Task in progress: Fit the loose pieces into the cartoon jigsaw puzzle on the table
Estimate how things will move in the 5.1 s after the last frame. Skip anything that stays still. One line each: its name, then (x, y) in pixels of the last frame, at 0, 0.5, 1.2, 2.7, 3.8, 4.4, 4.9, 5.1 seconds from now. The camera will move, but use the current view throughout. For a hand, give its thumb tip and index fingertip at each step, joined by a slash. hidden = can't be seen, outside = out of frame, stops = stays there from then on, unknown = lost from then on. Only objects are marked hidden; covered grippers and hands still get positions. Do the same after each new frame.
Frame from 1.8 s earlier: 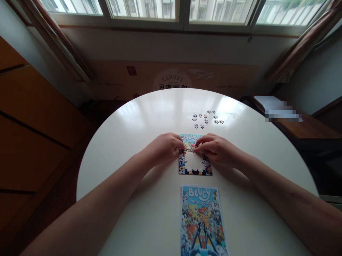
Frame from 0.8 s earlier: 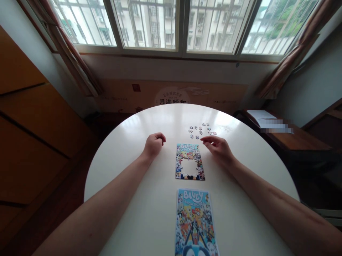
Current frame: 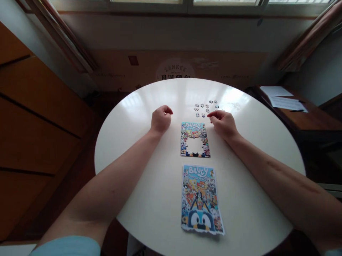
small jigsaw piece: (196, 109) (196, 109) (196, 109) (196, 109) (194, 108) (190, 127) stops
left hand: (167, 117)/(172, 114) (166, 118)/(168, 114) (164, 115)/(166, 114) (163, 115)/(166, 114) (170, 116)/(175, 115) (190, 128)/(188, 132) stops
right hand: (212, 117)/(207, 116) (226, 109)/(222, 107) (242, 102)/(244, 96) (207, 110)/(202, 110) (195, 111)/(197, 113) (190, 129)/(193, 129) (195, 121)/(192, 124) (196, 126)/(194, 125)

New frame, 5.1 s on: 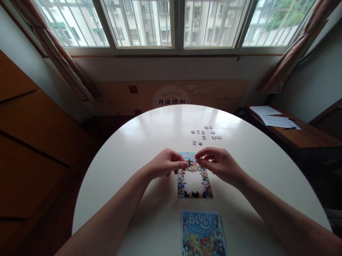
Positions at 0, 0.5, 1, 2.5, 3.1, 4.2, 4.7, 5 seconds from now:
small jigsaw piece: (190, 163) (190, 165) (189, 173) (194, 161) (196, 164) (193, 165) (192, 168) (189, 174)
left hand: (190, 165)/(187, 171) (190, 167)/(188, 172) (180, 163)/(184, 165) (181, 170)/(185, 169) (192, 165)/(190, 164) (193, 170)/(192, 166) (184, 165)/(186, 164) (178, 152)/(178, 152)
right hand: (196, 162)/(194, 159) (192, 169)/(190, 169) (193, 174)/(190, 177) (198, 162)/(196, 164) (202, 163)/(200, 165) (198, 168)/(196, 168) (197, 171)/(197, 168) (193, 174)/(191, 175)

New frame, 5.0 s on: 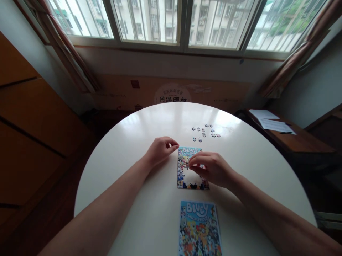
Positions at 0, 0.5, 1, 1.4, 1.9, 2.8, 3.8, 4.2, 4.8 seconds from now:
small jigsaw piece: (188, 166) (194, 134) stops
small jigsaw piece: (219, 136) (219, 136) (219, 136) (219, 136) (217, 134) (206, 141) (193, 148) stops
left hand: (178, 146)/(179, 147) (174, 141)/(173, 143) (173, 139)/(172, 142) (173, 138)/(172, 142) (174, 139)/(173, 142) (189, 145)/(190, 149) (194, 151)/(191, 155) stops
right hand: (192, 166)/(190, 168) (195, 136)/(192, 138) (205, 123)/(201, 124) (221, 134)/(218, 132) (218, 136)/(216, 136) (213, 144)/(205, 143) (195, 154)/(194, 148) (196, 155)/(194, 151) (197, 156)/(195, 151)

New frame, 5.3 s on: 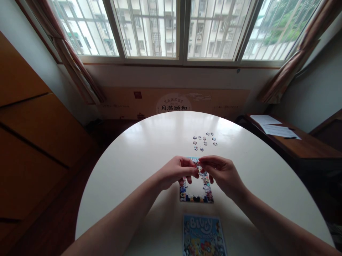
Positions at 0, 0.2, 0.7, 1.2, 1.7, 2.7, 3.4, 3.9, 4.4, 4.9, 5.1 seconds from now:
small jigsaw piece: (197, 162) (196, 162) (196, 163) (199, 164) (199, 164) (198, 169) (201, 169) (192, 175) (189, 178) stops
left hand: (201, 172)/(198, 174) (202, 173)/(198, 175) (201, 172)/(198, 175) (204, 172)/(199, 173) (200, 167)/(196, 172) (201, 169)/(197, 174) (182, 171)/(171, 172) (186, 174)/(173, 174) stops
right hand: (200, 165)/(198, 162) (201, 166)/(197, 162) (199, 169)/(196, 163) (202, 167)/(199, 163) (202, 170)/(199, 165) (202, 175)/(199, 174) (205, 170)/(202, 170) (198, 177)/(194, 178) (193, 179)/(190, 181) (194, 180)/(190, 181) (199, 174)/(194, 174)

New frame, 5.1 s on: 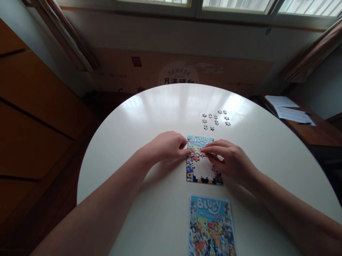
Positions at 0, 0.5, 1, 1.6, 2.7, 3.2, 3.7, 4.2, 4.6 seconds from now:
right hand: (207, 155)/(200, 154) (207, 157)/(199, 158) (203, 160)/(200, 158) (204, 160)/(200, 158) (204, 162)/(195, 162) (201, 162)/(196, 165) (202, 163)/(197, 166) (202, 163)/(195, 164) (202, 164)/(194, 164)

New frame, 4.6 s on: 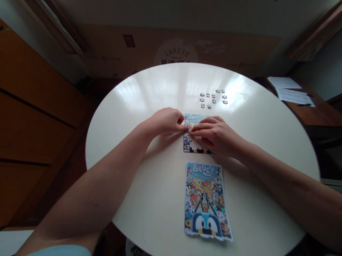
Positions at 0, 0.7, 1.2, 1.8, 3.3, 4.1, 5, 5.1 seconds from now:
left hand: (189, 130)/(175, 129) (184, 122)/(170, 124) (184, 123)/(170, 124) (191, 131)/(175, 130) (183, 122)/(171, 125) (170, 108)/(179, 109) (162, 110)/(165, 111) (162, 110)/(165, 112)
right hand: (196, 137)/(189, 139) (213, 122)/(204, 124) (208, 126)/(199, 129) (206, 128)/(199, 131) (211, 125)/(202, 128) (219, 120)/(209, 122) (206, 135)/(196, 140) (210, 128)/(199, 130)

